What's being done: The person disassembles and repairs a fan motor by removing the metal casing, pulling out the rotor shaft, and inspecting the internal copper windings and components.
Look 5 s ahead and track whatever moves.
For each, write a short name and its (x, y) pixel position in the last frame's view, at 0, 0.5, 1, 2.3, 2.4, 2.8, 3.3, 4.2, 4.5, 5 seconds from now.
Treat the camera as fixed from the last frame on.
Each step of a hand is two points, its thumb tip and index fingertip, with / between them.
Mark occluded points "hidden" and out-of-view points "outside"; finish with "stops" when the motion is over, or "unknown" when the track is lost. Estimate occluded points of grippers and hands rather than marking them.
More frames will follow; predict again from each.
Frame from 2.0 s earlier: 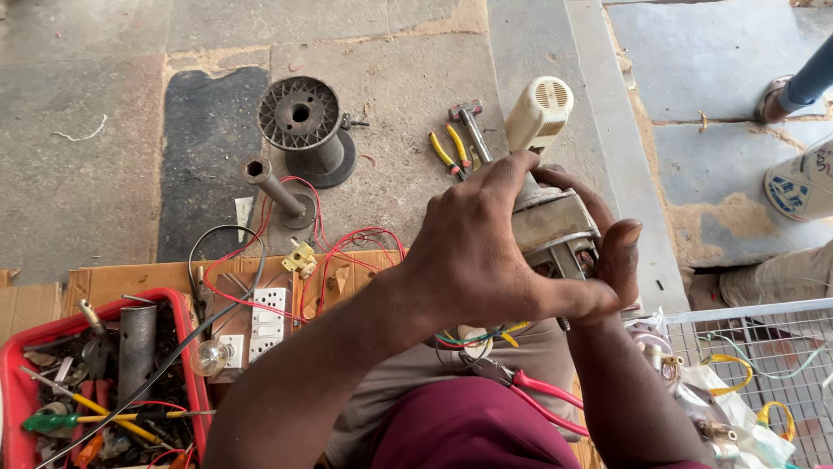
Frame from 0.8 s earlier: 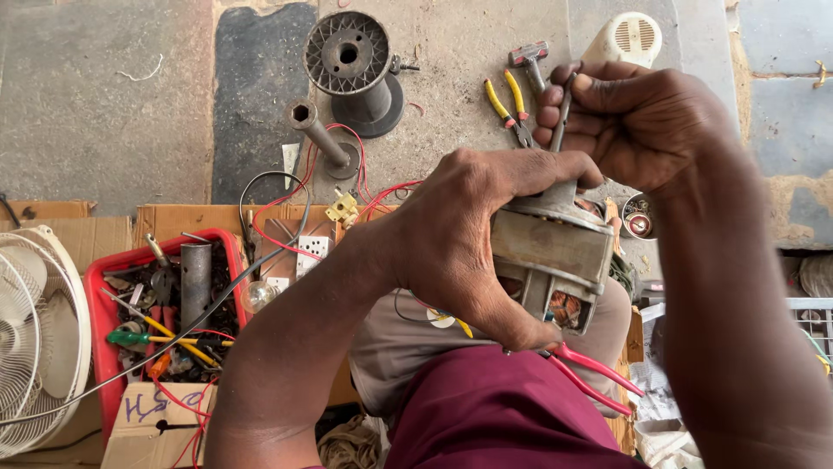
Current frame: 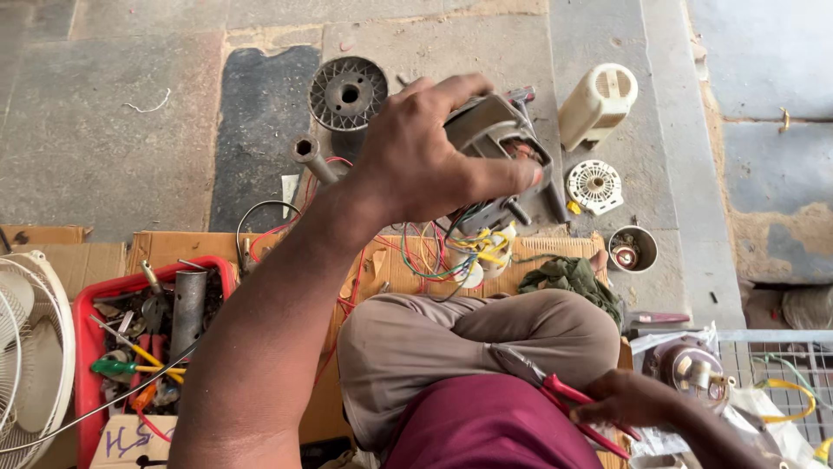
fan motor with shaft and wires: (495, 143) (486, 125) (488, 116) (509, 106) (507, 102) (509, 105) (499, 123) (502, 128) (503, 124) (513, 117)
red-handled pliers: (553, 387) (645, 244) (644, 181) (539, 380) stops
left hand: (523, 178)/(482, 96) (522, 140)/(481, 123) (528, 130)/(484, 114) (558, 128)/(480, 109) (554, 130)/(479, 109) (556, 129)/(480, 105) (543, 125)/(473, 111) (559, 140)/(481, 121) (560, 135)/(483, 120) (570, 138)/(490, 118)
right hand: (586, 420)/(594, 416) (625, 311)/(632, 260) (592, 223)/(584, 208) (567, 180)/(572, 166) (553, 162)/(558, 168) (556, 152)/(569, 188) (542, 170)/(524, 198) (551, 161)/(532, 213) (544, 182)/(537, 181) (545, 180)/(558, 177)

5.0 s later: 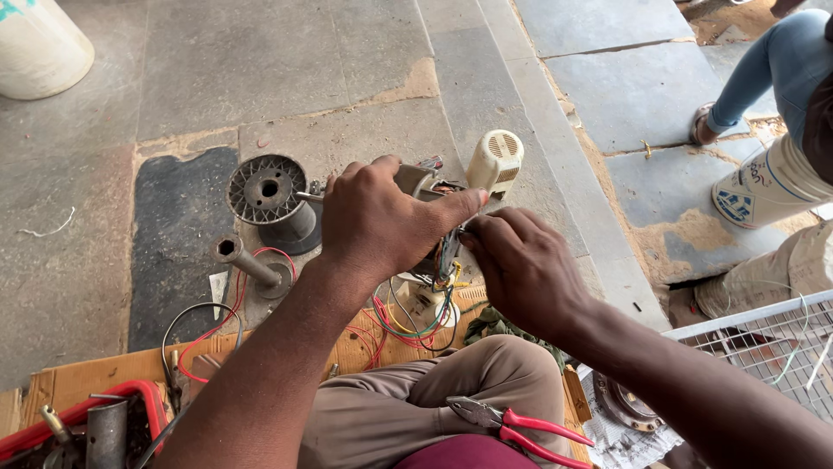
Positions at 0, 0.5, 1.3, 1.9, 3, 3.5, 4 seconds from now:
fan motor with shaft and wires: (423, 193) (423, 195) (426, 193) (497, 271) (573, 302) (549, 236) (561, 243)
metal motor end cover: hidden hidden hidden (471, 248) (536, 299) (518, 239) (534, 245)
left hand: (476, 205)/(404, 194) (478, 205)/(404, 191) (482, 209)/(409, 193) (529, 302)/(446, 164) (421, 294)/(416, 279) (398, 217)/(401, 249) (416, 242)/(409, 261)
right hand: (465, 243)/(475, 238) (478, 222)/(479, 259) (482, 229)/(476, 259) (549, 229)/(460, 222) (643, 207)/(542, 245) (597, 125)/(511, 180) (612, 132)/(526, 197)

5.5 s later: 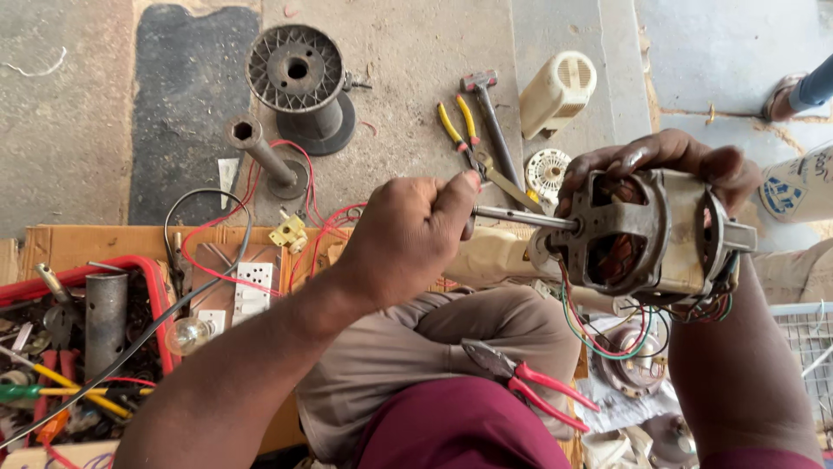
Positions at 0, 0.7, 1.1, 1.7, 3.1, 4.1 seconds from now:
fan motor with shaft and wires: (666, 234) (669, 236) (669, 237) (650, 239) (656, 251) (661, 254)
metal motor end cover: (612, 229) (610, 232) (607, 232) (591, 235) (601, 243) (605, 249)
left hand: (478, 181)/(453, 234) (483, 220)/(485, 200) (483, 205)/(471, 218) (486, 216)/(471, 226) (471, 225)/(460, 242) (474, 239)/(472, 225)
right hand: (732, 149)/(624, 173) (731, 144)/(631, 168) (713, 152)/(625, 181) (692, 147)/(612, 178) (694, 170)/(613, 186) (704, 171)/(619, 187)

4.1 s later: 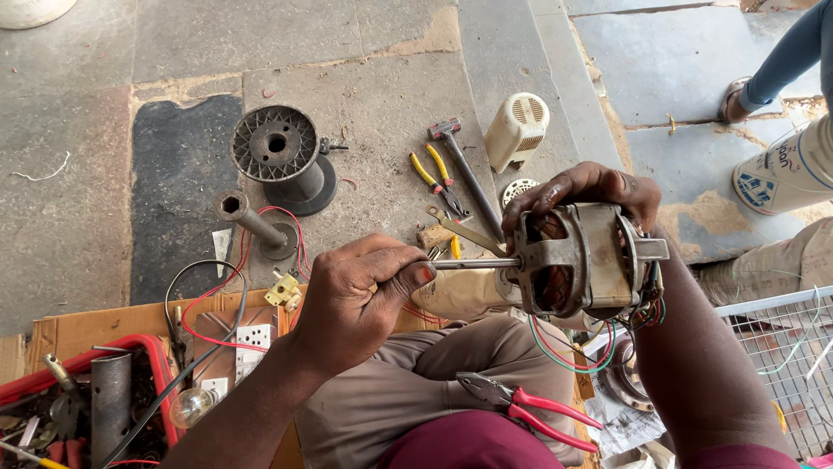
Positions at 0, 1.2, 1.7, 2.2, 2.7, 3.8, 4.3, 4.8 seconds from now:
fan motor with shaft and wires: (592, 258) (562, 251) (537, 239) (519, 250) (528, 272) (579, 354) (577, 369) (536, 359)
metal motor end cover: (548, 261) (518, 252) (488, 231) (480, 215) (499, 232) (535, 292) (532, 286) (506, 269)
left hand: (427, 272)/(424, 259) (394, 228)/(392, 275) (425, 199)/(377, 213) (507, 246)/(403, 172) (517, 281)/(450, 167) (565, 316)/(459, 219) (545, 304)/(469, 234) (540, 287)/(437, 231)
right hand: (616, 178)/(547, 204) (574, 167)/(519, 197) (564, 154)/(495, 178) (569, 176)/(503, 178) (553, 219)/(507, 243) (603, 318)/(538, 321) (607, 328)/(539, 327) (566, 323)/(529, 332)

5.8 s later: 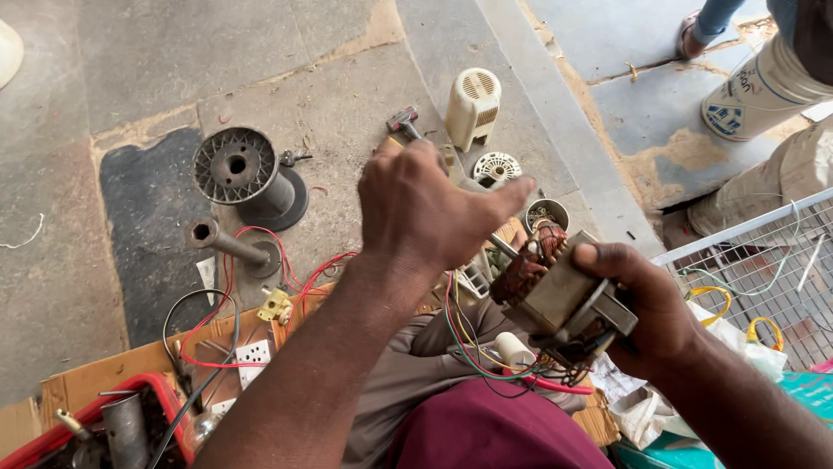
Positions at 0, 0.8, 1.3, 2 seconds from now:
fan motor with shaft and wires: (562, 293) (571, 300) (578, 307) (615, 308)
metal motor end cover: (456, 176) (475, 196) (470, 195) (425, 185)
left hand: (521, 185)/(442, 188) (527, 193)/(453, 196) (517, 190)/(457, 204) (444, 144)/(405, 211)
right hand: (593, 251)/(537, 271) (601, 258)/(548, 277) (615, 268)/(562, 281) (668, 286)/(566, 258)

